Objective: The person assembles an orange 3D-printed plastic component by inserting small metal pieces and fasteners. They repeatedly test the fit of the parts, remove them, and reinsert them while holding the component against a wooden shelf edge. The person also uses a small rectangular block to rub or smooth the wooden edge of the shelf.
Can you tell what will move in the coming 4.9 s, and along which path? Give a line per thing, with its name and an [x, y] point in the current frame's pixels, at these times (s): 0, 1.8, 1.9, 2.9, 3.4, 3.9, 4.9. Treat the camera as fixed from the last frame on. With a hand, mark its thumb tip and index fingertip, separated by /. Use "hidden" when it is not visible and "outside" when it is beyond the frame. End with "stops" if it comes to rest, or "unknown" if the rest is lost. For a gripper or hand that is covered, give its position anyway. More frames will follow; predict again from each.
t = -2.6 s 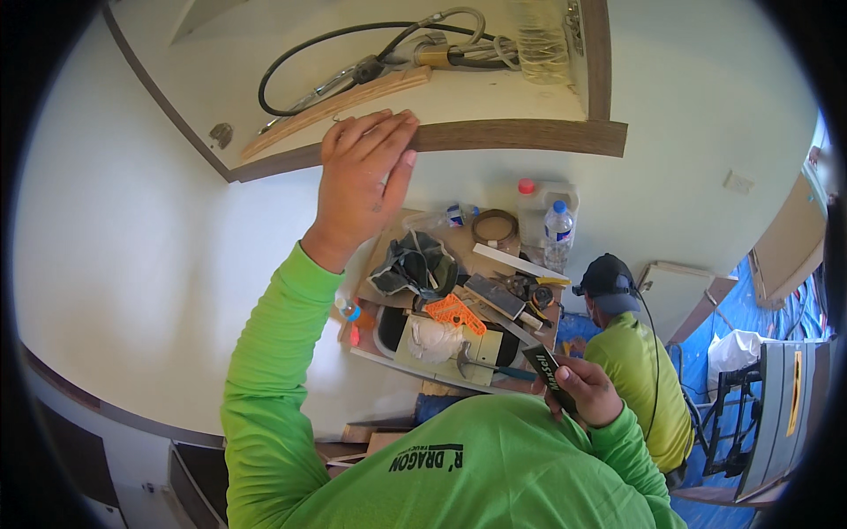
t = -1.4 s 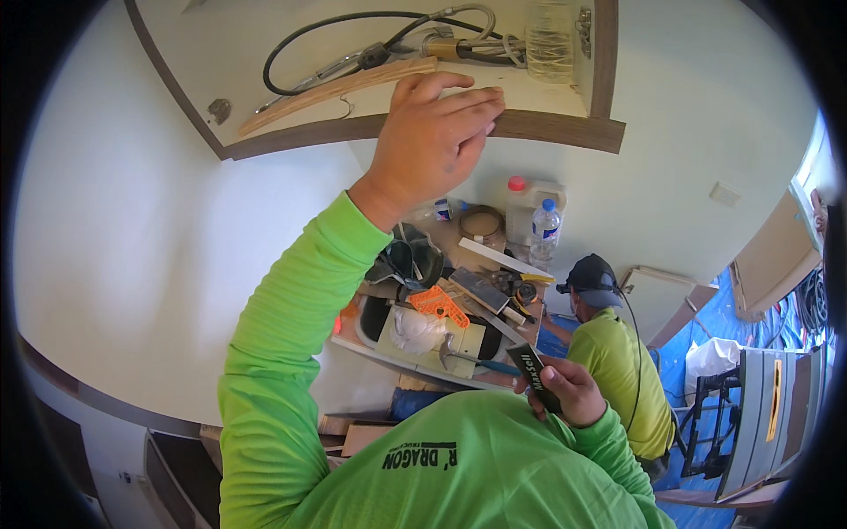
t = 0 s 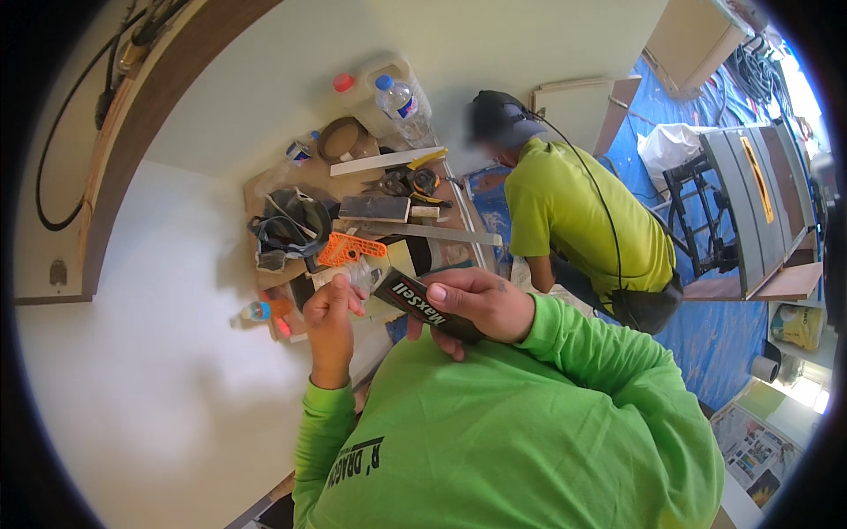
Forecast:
black MaxSell plane blade: [423, 304] [458, 221] [460, 224] [428, 280] [388, 288] [372, 288] [517, 239]
claw hammer with teal handle: [425, 282] [425, 282] [425, 282] [431, 287] [381, 303] [352, 297] [362, 287]
long flat metal file: [431, 233] [431, 233] [431, 233] [414, 247] [388, 277] [369, 282] [392, 268]
left hand: [340, 281]/[354, 296] [394, 332]/[406, 324] [395, 334]/[406, 327] [369, 318]/[373, 305] [322, 337]/[322, 323] [306, 325]/[307, 313] [404, 311]/[410, 321]
right hand: [429, 285]/[413, 317] [450, 241]/[450, 229] [454, 242]/[456, 229] [424, 285]/[424, 277] [388, 292]/[385, 283] [371, 300]/[370, 287] [506, 250]/[509, 246]

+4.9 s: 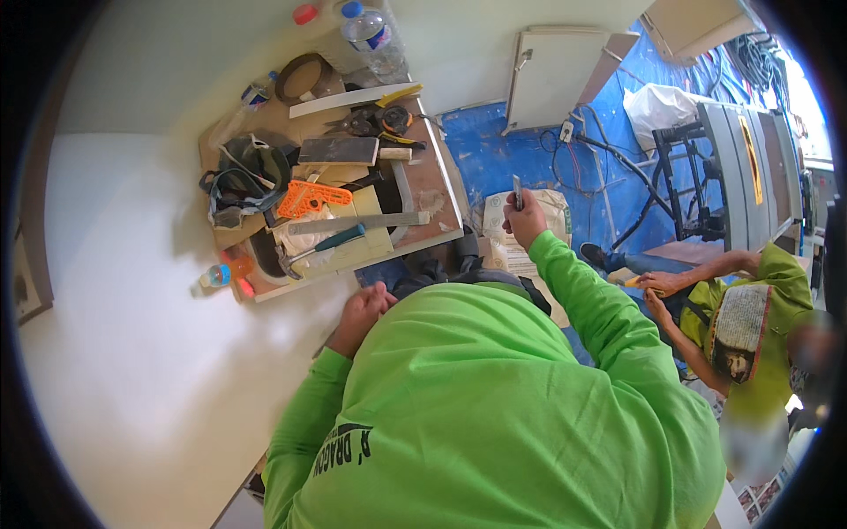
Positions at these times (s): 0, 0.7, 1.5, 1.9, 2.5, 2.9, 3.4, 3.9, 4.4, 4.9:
black MaxSell plane blade: [517, 194] [569, 215] hidden hidden hidden hidden [634, 275] hidden hidden hidden
left hand: [380, 288]/[388, 297] [513, 334]/[507, 303] [500, 302]/[499, 306] [512, 353]/[518, 324] [492, 358]/[508, 332] [494, 361]/[506, 336] [503, 372]/[513, 341] [497, 375]/[507, 344] [485, 370]/[499, 342] [502, 389]/[513, 344]
right hand: [504, 207]/[507, 203] [569, 230]/[565, 225] [603, 244]/[594, 236] [584, 233]/[580, 231] [584, 244]/[578, 241] [586, 244]/[581, 241] [586, 248]/[581, 245] [584, 249]/[579, 245] [583, 251]/[577, 243] [590, 249]/[583, 245]

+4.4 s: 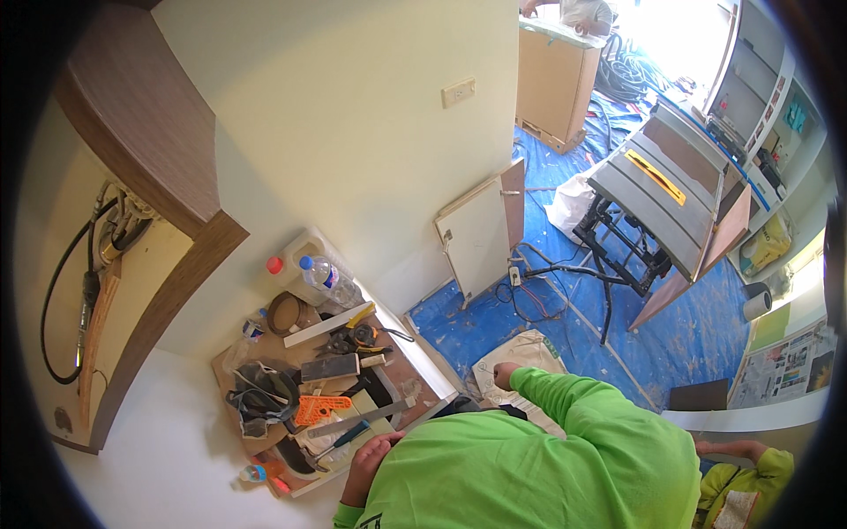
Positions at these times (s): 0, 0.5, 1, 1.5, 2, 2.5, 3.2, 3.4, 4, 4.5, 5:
black MaxSell plane blade: hidden hidden hidden hidden hidden hidden [113, 492] [109, 483] [100, 467] [100, 459] [102, 455]
left hand: [386, 440]/[401, 435] [394, 446]/[406, 434] [411, 465]/[421, 442] outside unknown
right hand: [497, 380]/[495, 377] [502, 376]/[500, 375] [508, 376]/[506, 375] [496, 379]/[495, 377] [487, 413]/[490, 413] [337, 465]/[334, 459] [116, 492]/[108, 488] [114, 486]/[104, 480] [103, 477]/[96, 462] [105, 468]/[98, 452] [106, 460]/[99, 447]

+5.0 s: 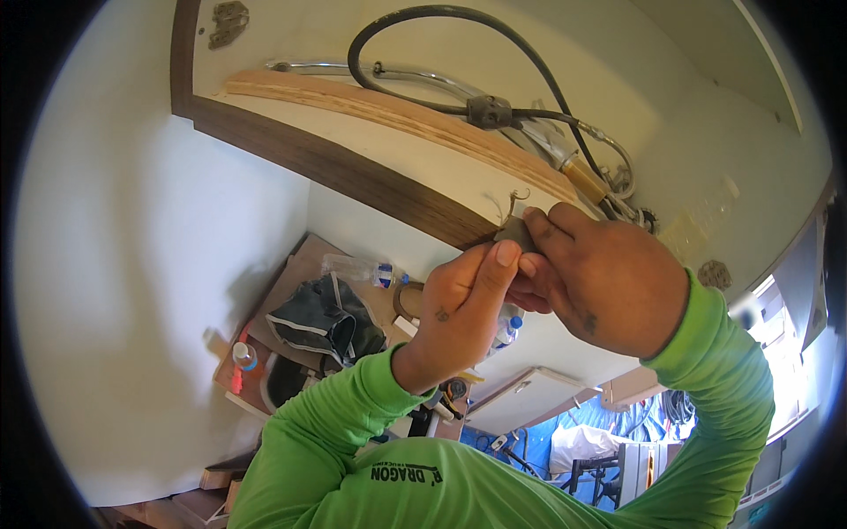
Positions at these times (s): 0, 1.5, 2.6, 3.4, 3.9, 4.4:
black MaxSell plane blade: [516, 235] [521, 286] [520, 295] [505, 255] [503, 239] [497, 228]
left hand: [501, 243]/[536, 270] [494, 301]/[543, 319] [496, 322]/[554, 319] [484, 269]/[534, 285] [486, 255]/[540, 275] [475, 242]/[533, 267]
right hand: [546, 273]/[536, 226] [544, 328]/[557, 309] [550, 330]/[557, 304] [533, 293]/[530, 253] [536, 286]/[526, 244] [542, 269]/[525, 227]

